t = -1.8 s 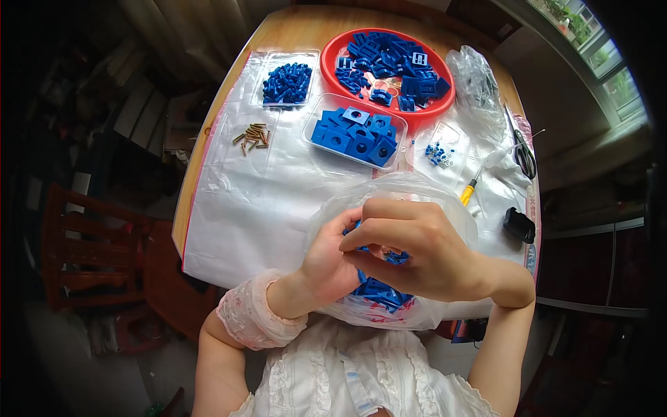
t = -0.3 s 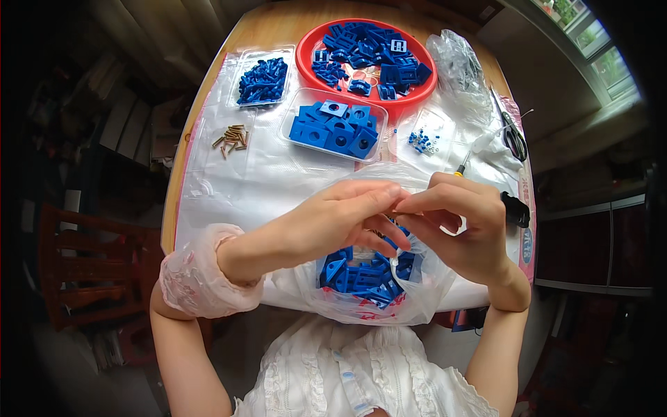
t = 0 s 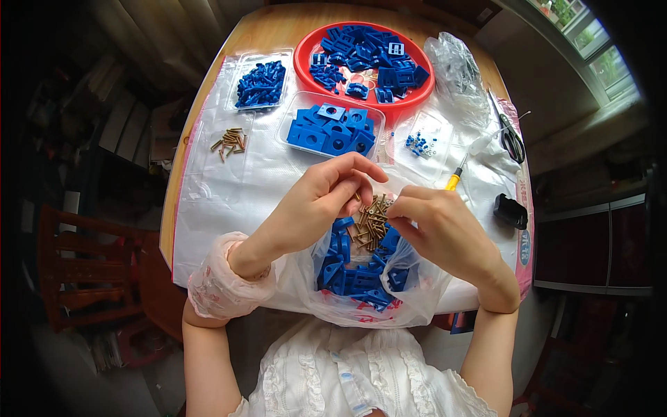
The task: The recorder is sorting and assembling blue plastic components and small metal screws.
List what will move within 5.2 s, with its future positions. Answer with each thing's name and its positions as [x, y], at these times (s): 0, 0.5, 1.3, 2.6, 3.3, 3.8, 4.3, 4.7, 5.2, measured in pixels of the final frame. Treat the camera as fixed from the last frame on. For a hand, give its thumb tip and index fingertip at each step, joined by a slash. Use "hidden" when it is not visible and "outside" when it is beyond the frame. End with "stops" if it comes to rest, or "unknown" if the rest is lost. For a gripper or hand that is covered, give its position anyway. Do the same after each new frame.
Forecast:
left hand: [366, 190]/[389, 186] [273, 138]/[281, 123] [368, 234]/[373, 213] [346, 243]/[351, 229] [352, 238]/[358, 212] [350, 244]/[354, 214] [351, 246]/[348, 224] [348, 242]/[348, 226] [347, 240]/[358, 220]
right hand: [399, 220]/[397, 217] [406, 215]/[403, 209] [393, 229]/[389, 219] [393, 243]/[393, 219] [376, 242]/[379, 231] [378, 244]/[372, 220] [371, 237]/[372, 221] [375, 235]/[378, 227] [394, 237]/[392, 224]

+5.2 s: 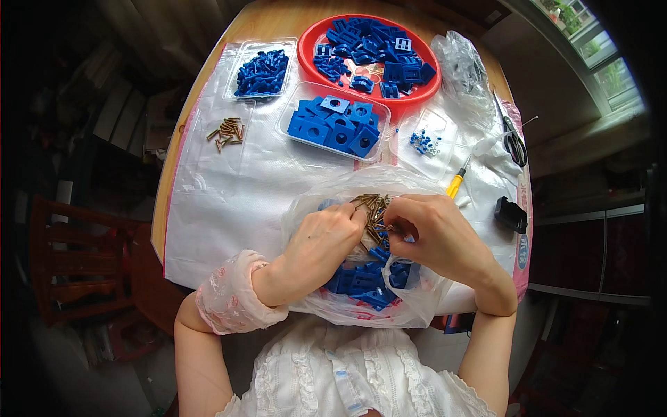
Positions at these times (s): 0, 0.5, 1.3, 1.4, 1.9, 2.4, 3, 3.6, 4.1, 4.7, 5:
bunch of brass screws: hidden hidden [353, 237] [354, 237] [330, 217] [334, 217] [347, 228] [331, 213] [328, 210] [322, 202] [335, 219]
left hand: [346, 238]/[357, 217] [349, 233]/[353, 223] [365, 211]/[388, 226] [368, 206]/[383, 225] [350, 180]/[339, 205] [349, 184]/[358, 199] [358, 198]/[382, 206] [345, 176]/[346, 197] [343, 174]/[346, 193] [337, 165]/[339, 184] [352, 186]/[367, 202]
right hand: [396, 237]/[394, 223] [396, 236]/[401, 227] [366, 252]/[361, 231] [364, 251]/[359, 231] [390, 245]/[385, 239] [377, 249]/[375, 245] [378, 243]/[380, 228] [373, 237]/[371, 222] [360, 236]/[367, 219] [369, 229]/[366, 218] [381, 233]/[380, 219]

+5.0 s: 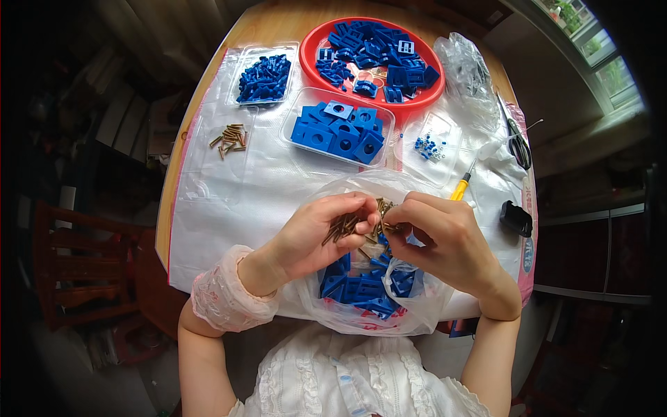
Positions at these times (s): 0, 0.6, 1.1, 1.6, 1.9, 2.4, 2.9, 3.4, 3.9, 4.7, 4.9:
bunch of brass screws: [343, 226] [342, 218] [343, 219] [342, 218] [342, 218] [343, 217] [356, 232] hidden hidden [227, 153] [227, 153]
left hand: [361, 193]/[375, 209] [356, 190]/[367, 203] [356, 189]/[371, 200] [355, 187]/[369, 198] [353, 187]/[369, 197] [352, 187]/[369, 196] [360, 201]/[391, 209] [218, 101]/[224, 140] [233, 129]/[228, 132] [346, 243]/[344, 240] [346, 246]/[348, 242]
right hand: [390, 242]/[388, 227] [402, 239]/[399, 232] [395, 236]/[395, 230] [386, 249]/[386, 243] [372, 250]/[384, 248] [381, 258]/[376, 255] [388, 245]/[394, 235] [384, 241]/[375, 229] [387, 245]/[375, 232] [401, 241]/[402, 230] [410, 240]/[413, 231]

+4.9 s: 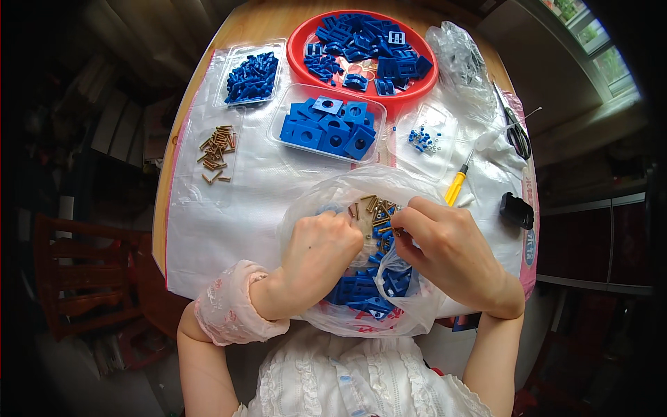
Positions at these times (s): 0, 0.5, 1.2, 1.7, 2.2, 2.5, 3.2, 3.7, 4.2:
bunch of brass screws: hidden [375, 259] hidden hidden hidden hidden [349, 227] [338, 241] [340, 228]
left hand: [338, 246]/[340, 242] [376, 256]/[382, 258] [349, 214]/[347, 214] [346, 217]/[349, 214] [344, 212]/[345, 207] [345, 214]/[346, 208] [349, 221]/[357, 232] [354, 211]/[362, 249] [372, 232]/[365, 252]
right hand: [402, 237]/[404, 229] [399, 262]/[402, 250] [384, 218]/[380, 208] [390, 216]/[383, 204] [383, 210]/[383, 202] [388, 215]/[387, 206] [382, 216]/[381, 207] [389, 232]/[390, 223] [399, 249]/[395, 240]

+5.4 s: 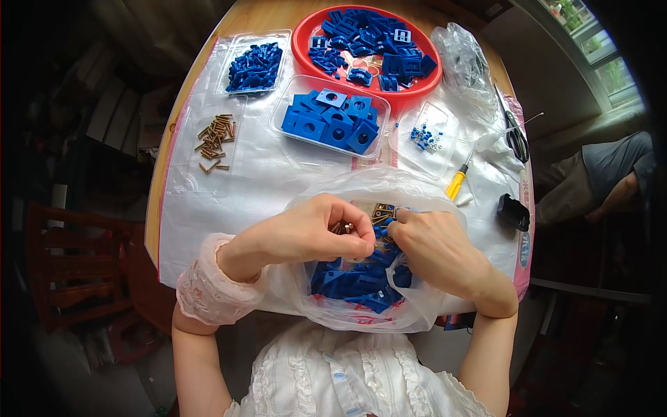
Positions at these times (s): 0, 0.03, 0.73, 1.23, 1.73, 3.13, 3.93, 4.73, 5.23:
left hand: [368, 253]/[360, 255] [369, 251]/[362, 253] [367, 225]/[368, 246] [371, 207]/[358, 231] [371, 206]/[376, 227] [375, 218]/[392, 229] [369, 208]/[387, 215] [367, 204]/[384, 209] [367, 207]/[382, 226]
right hand: [407, 246]/[404, 239] [407, 245]/[405, 240] [406, 256]/[402, 253] [401, 251]/[397, 247] [410, 244]/[410, 242] [414, 256]/[409, 251] [388, 237]/[397, 236] [399, 250]/[394, 245] [376, 249]/[378, 234]

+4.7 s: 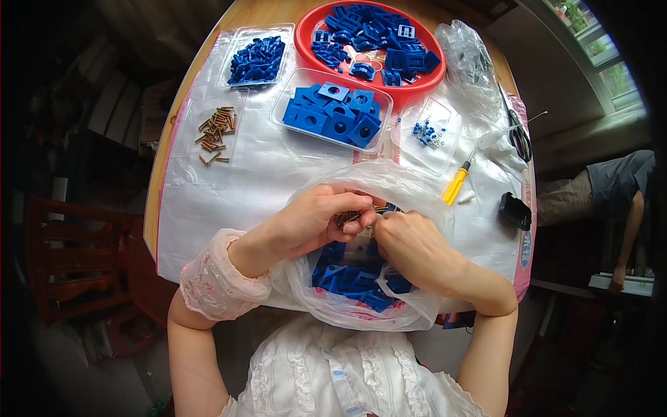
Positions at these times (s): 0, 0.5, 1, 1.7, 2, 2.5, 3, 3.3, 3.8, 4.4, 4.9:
bunch of brass screws: [347, 218] [347, 230] [355, 212] [352, 230] [357, 215] [293, 190] [232, 167] [202, 155] stops
left hand: [366, 198]/[384, 204] [366, 202]/[381, 221] [369, 216]/[382, 223] [370, 205]/[382, 222] [373, 221]/[382, 235] [195, 124]/[199, 124] [237, 125]/[230, 116] [340, 196]/[337, 189] [360, 200]/[380, 217] [358, 200]/[377, 202] [368, 207]/[386, 213]
right hand: [399, 246]/[393, 240] [375, 243]/[377, 228] [411, 254]/[403, 245] [375, 237]/[384, 225] [406, 228]/[405, 219] [389, 216]/[386, 204] [386, 210]/[387, 203] [388, 212]/[387, 203] [384, 235]/[386, 224] [399, 229]/[391, 219] [398, 225]/[402, 214]

